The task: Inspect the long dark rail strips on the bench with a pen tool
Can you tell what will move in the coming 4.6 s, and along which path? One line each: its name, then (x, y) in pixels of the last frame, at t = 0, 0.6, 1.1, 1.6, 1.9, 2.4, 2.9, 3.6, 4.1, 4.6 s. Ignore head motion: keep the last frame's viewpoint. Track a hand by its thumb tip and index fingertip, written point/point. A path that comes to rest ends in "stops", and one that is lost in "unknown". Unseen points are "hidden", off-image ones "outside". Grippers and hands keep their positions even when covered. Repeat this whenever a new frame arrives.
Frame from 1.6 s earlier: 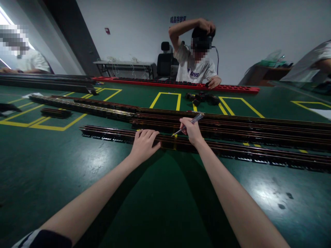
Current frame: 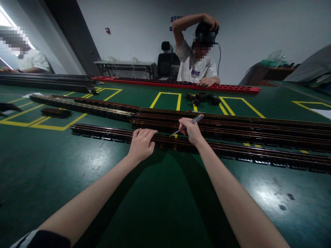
left hand: (151, 140)/(158, 133) (160, 142)/(158, 134) stops

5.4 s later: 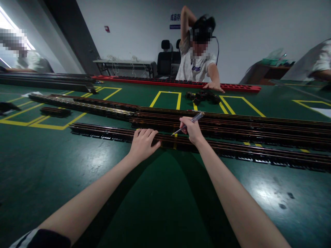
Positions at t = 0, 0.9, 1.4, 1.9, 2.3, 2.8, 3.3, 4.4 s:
long dark rail strip: (201, 145) (201, 145) (201, 146) (201, 146) (200, 146) (198, 145) (192, 144) (192, 145)
left hand: (159, 140)/(158, 134) (159, 140)/(158, 134) (159, 140)/(158, 134) (160, 140)/(158, 134) (159, 140)/(158, 134) (155, 139)/(159, 132) (149, 139)/(158, 133) (160, 142)/(160, 134)

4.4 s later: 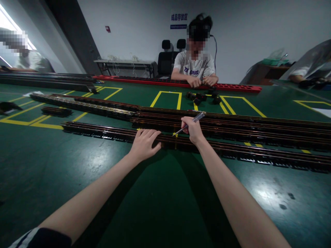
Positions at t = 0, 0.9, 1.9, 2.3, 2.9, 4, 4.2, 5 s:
long dark rail strip: (193, 145) (193, 144) (193, 144) (193, 144) (193, 144) (193, 144) (193, 145) (185, 144)
left hand: (160, 142)/(161, 133) (160, 141)/(161, 134) (160, 141)/(161, 134) (160, 141)/(161, 134) (160, 141)/(161, 134) (161, 140)/(161, 134) (160, 139)/(160, 133) (149, 138)/(157, 133)

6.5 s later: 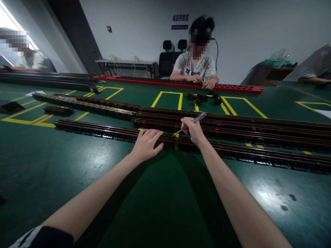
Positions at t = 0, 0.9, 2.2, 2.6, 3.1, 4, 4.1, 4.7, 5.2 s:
silver pen tool: (190, 123) (194, 124) (209, 129) stops
left hand: (162, 142)/(163, 133) (169, 144)/(167, 135) (175, 140)/(176, 136) stops
right hand: (181, 119)/(183, 128) (184, 119)/(186, 129) (198, 122)/(201, 132) (197, 122)/(200, 132) (194, 123)/(201, 131) stops

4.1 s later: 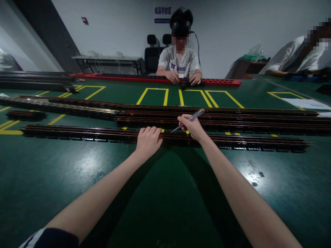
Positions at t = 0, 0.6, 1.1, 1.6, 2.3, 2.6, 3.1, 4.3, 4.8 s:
silver pen tool: (189, 121) (189, 121) (189, 120) (189, 120) (193, 120) (198, 120) (202, 121) (204, 120) (205, 120)
left hand: (159, 136)/(160, 132) (160, 136)/(160, 132) (159, 136)/(160, 132) (160, 136)/(160, 132) (161, 137)/(165, 131) (167, 139)/(167, 130) (167, 139)/(166, 131) stops
right hand: (175, 117)/(180, 125) (175, 117)/(181, 125) (175, 117)/(181, 125) (176, 117)/(181, 126) (181, 116)/(185, 125) (186, 117)/(189, 126) (190, 117)/(194, 126) stops

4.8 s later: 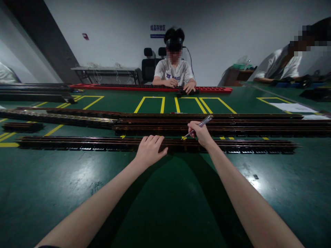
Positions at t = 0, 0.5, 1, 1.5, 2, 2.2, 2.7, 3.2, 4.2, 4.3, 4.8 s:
silver pen tool: (199, 127) (198, 126) (194, 127) stops
long dark rail strip: (162, 145) (163, 144) (161, 145) (154, 144) (152, 143) (153, 143) (152, 144) (153, 144) (152, 144) (152, 144) (146, 143)
left hand: (167, 147)/(164, 139) (169, 147)/(162, 140) (165, 145)/(162, 138) (159, 143)/(164, 138) (159, 144)/(166, 138) (164, 145)/(166, 138) (168, 146)/(166, 139) (167, 146)/(165, 139) (167, 145)/(164, 140) (167, 145)/(165, 140) (164, 144)/(166, 138)
right hand: (187, 124)/(191, 132) (186, 124)/(190, 132) (182, 124)/(186, 132) (178, 125)/(183, 133) (181, 125)/(184, 133) (182, 125)/(185, 133) (184, 124)/(188, 132) (183, 124)/(188, 132) (183, 123)/(187, 132) (184, 123)/(188, 132) (181, 124)/(185, 133)

